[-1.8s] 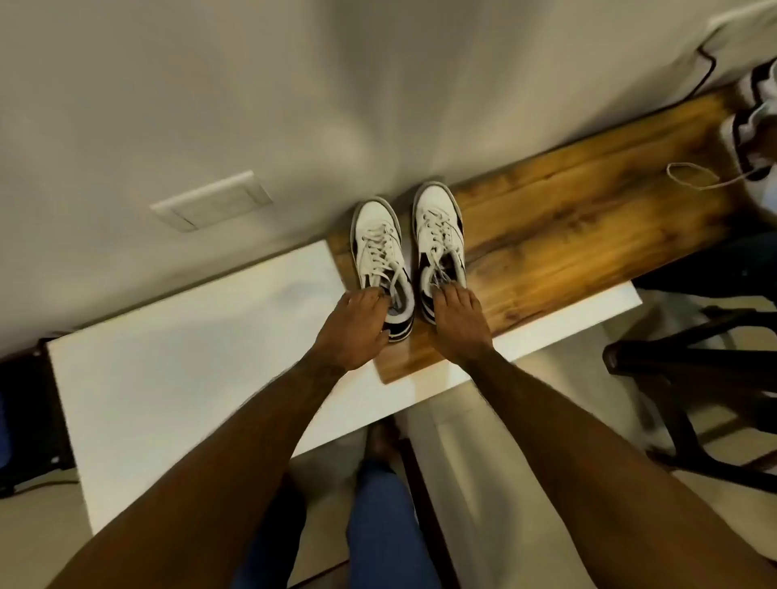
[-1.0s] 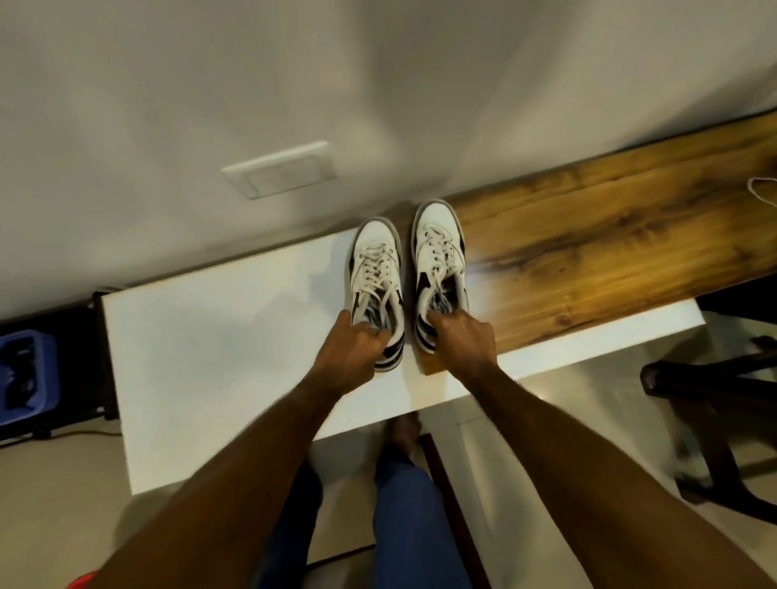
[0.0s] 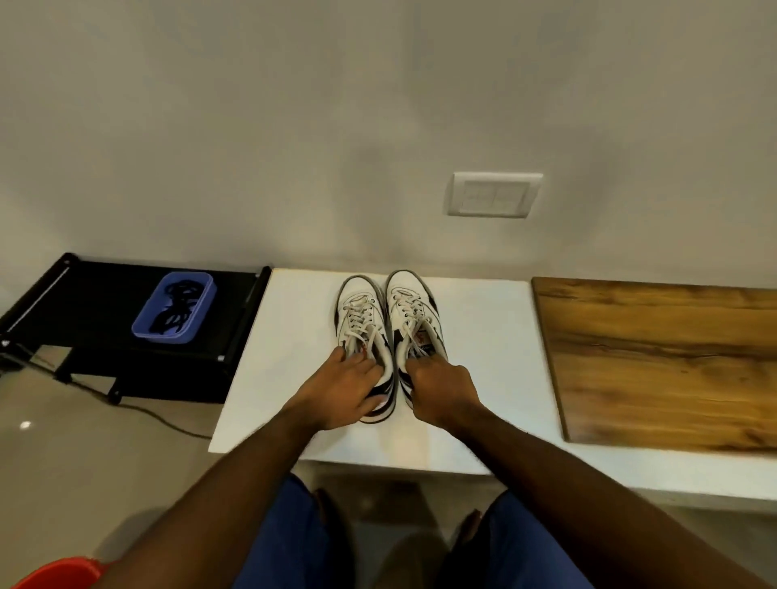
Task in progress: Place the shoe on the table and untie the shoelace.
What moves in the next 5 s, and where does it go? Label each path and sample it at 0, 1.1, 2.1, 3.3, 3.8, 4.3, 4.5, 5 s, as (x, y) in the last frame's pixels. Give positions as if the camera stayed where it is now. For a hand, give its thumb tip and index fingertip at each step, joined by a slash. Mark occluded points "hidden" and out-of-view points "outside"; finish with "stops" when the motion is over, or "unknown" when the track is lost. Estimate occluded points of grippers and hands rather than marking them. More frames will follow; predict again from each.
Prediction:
white sneaker with black trim: (414, 328) (418, 334) (368, 377) (362, 354) (385, 368) (383, 360) stops
white sneaker with black trim: (363, 338) (368, 364) (410, 341) (424, 318) stops
blue plastic box with black laces: (175, 306) (175, 306) (175, 306) (175, 306) (175, 306) (175, 306) (181, 307) (191, 308)
white shoelace: (412, 316) (413, 312) (368, 359) (362, 340) (384, 349) (384, 343) stops
left hand: (381, 397)/(368, 381) (384, 345)/(396, 348) (373, 302)/(365, 301) (356, 312)/(348, 290) (382, 328)/(369, 304) (217, 310)/(214, 303) (150, 325)/(130, 321) (151, 336)/(156, 329)
right hand: (417, 391)/(412, 372) (426, 387)/(443, 341) (398, 378)/(425, 334) (360, 303)/(360, 284) (384, 317)/(383, 304) (268, 297)/(260, 294) (224, 315)/(223, 307) (199, 322)/(206, 317)

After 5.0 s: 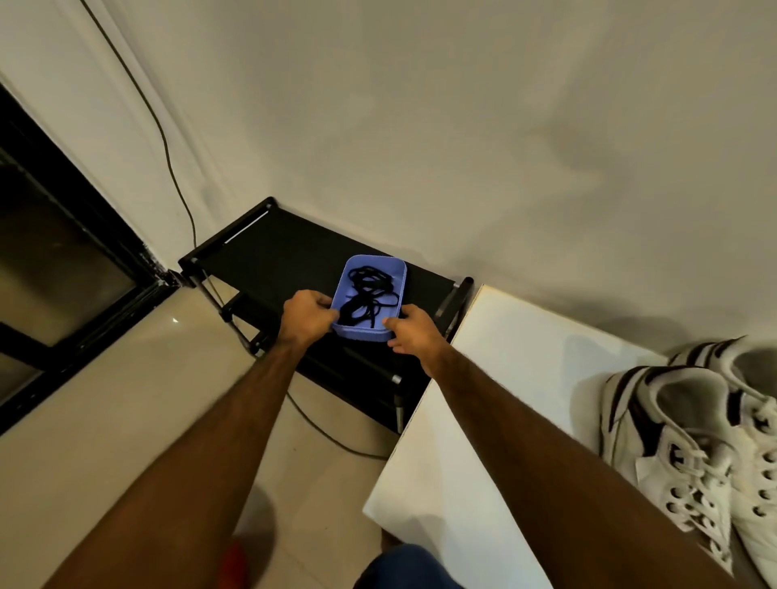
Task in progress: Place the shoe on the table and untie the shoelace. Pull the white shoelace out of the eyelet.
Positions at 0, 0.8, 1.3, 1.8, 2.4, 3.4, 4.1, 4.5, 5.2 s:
white sneaker with black trim: (680, 486) (680, 486) (680, 486) (680, 486) (680, 486) (680, 486) (680, 486) (674, 528) (671, 522)
blue plastic box with black laces: (369, 296) outside outside outside stops
white shoelace: (702, 500) (702, 500) (702, 500) (707, 496) (699, 486) (695, 495) (686, 497) (684, 499) (676, 494)
left hand: (329, 319)/(334, 312) outside (704, 417)/(682, 396) (717, 448)/(690, 430) (686, 436)/(700, 440) (680, 462)/(639, 450) (708, 430)/(687, 426) (668, 431)/(683, 443) (663, 428)/(678, 436)
right hand: (385, 323)/(390, 317) outside outside (772, 460)/(764, 439) (771, 467)/(754, 436) outside/(770, 455) (708, 464)/(701, 444) (709, 459)/(690, 456) (693, 455)/(695, 454)

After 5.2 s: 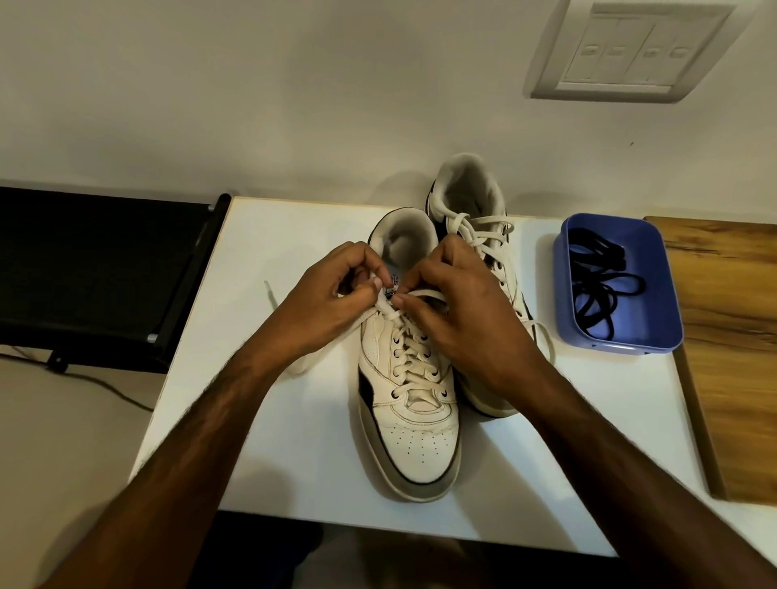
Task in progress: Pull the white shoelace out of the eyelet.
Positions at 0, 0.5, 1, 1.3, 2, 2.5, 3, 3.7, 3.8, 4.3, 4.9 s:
left hand: (377, 282)/(389, 283) (380, 279)/(386, 280) (381, 278)/(387, 279) (383, 277)/(388, 277) (381, 277)/(387, 279) (388, 275)/(391, 277) (399, 285)/(397, 284) (418, 303)/(413, 298) (414, 300)/(407, 298) (417, 289)/(413, 294) (422, 290)/(409, 291)
right hand: (394, 297)/(403, 295) (398, 290)/(401, 284) (447, 255)/(438, 264) (404, 285)/(405, 279) (440, 252)/(430, 253) (402, 291)/(411, 292) (471, 336)/(456, 332) (454, 286)/(421, 268) (444, 291)/(422, 277) (446, 294)/(430, 279) (446, 294)/(432, 280)

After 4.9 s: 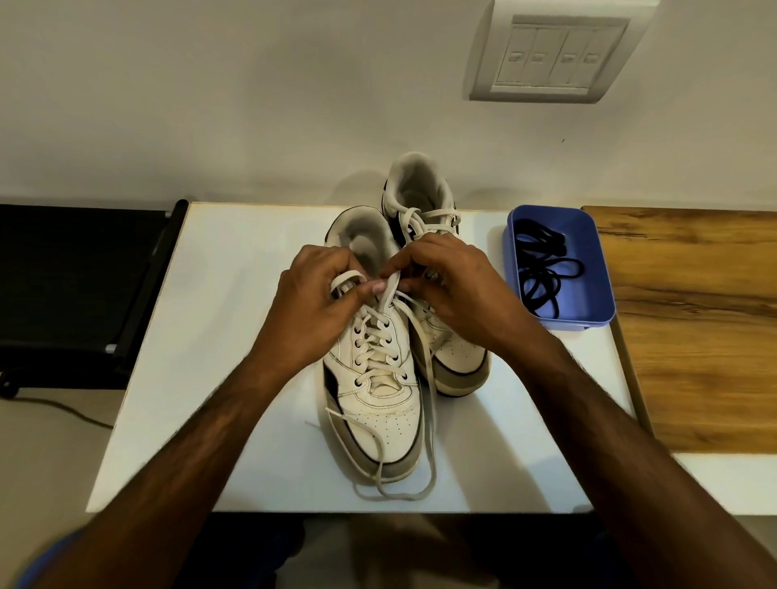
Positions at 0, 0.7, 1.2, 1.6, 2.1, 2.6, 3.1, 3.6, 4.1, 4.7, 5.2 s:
left hand: (378, 281)/(366, 283) (360, 261)/(362, 283) (376, 286)/(364, 272) (337, 245)/(339, 260) (349, 255)/(363, 262) (379, 289)/(369, 274) (296, 264)/(285, 260) (320, 248)/(310, 250) (336, 283)/(357, 273) stops
right hand: (401, 284)/(387, 271) (399, 284)/(385, 271) (401, 283)/(386, 270) (401, 283)/(386, 271) (401, 283)/(386, 271) (401, 283)/(386, 271) (405, 284)/(390, 272) (388, 279)/(378, 276) (353, 304)/(356, 295) (350, 302)/(358, 294) (369, 288)/(367, 283)

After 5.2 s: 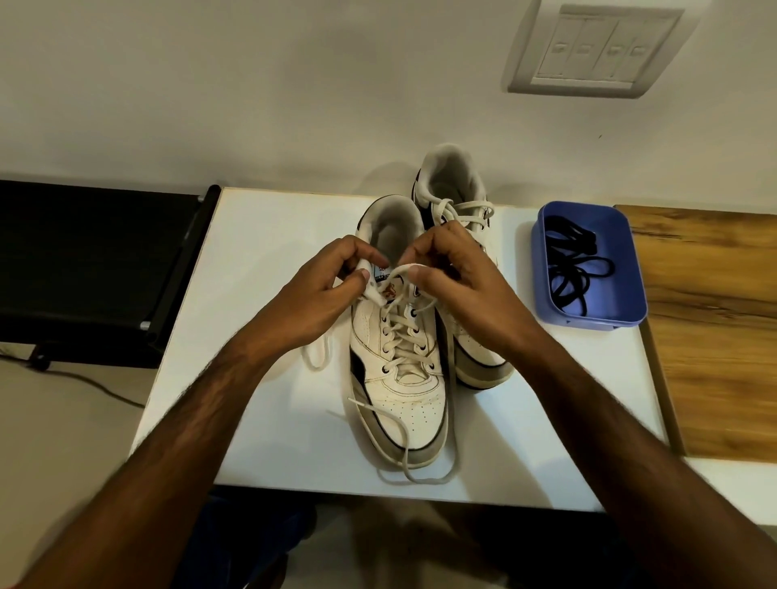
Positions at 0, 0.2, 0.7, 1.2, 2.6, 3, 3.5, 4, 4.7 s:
left hand: (366, 270)/(384, 264) (367, 269)/(384, 264) (366, 269)/(384, 265) (368, 268)/(386, 265) (368, 265)/(384, 266) (370, 265)/(386, 266) (368, 265)/(386, 264) (393, 276)/(389, 275) (406, 296)/(403, 287)
right hand: (403, 275)/(401, 271) (386, 286)/(388, 274) (394, 282)/(397, 265) (412, 258)/(410, 263) (387, 277)/(390, 266) (409, 253)/(406, 258) (392, 268)/(397, 275) (460, 279)/(467, 303) (439, 284)/(420, 254)

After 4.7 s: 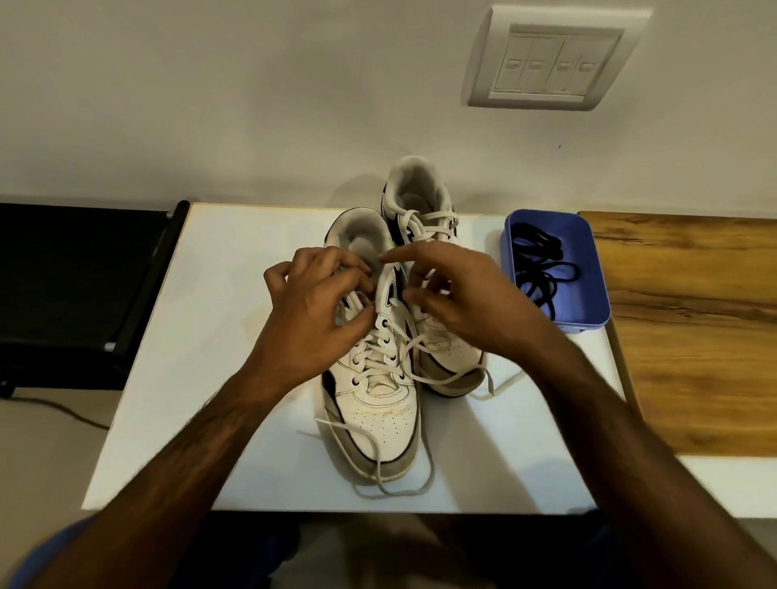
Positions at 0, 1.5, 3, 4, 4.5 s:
left hand: (373, 307)/(370, 299) (332, 265)/(335, 261) (343, 269)/(345, 266) (327, 256)/(329, 265) (357, 297)/(359, 276)
right hand: (404, 294)/(385, 265) (405, 289)/(392, 280) stops

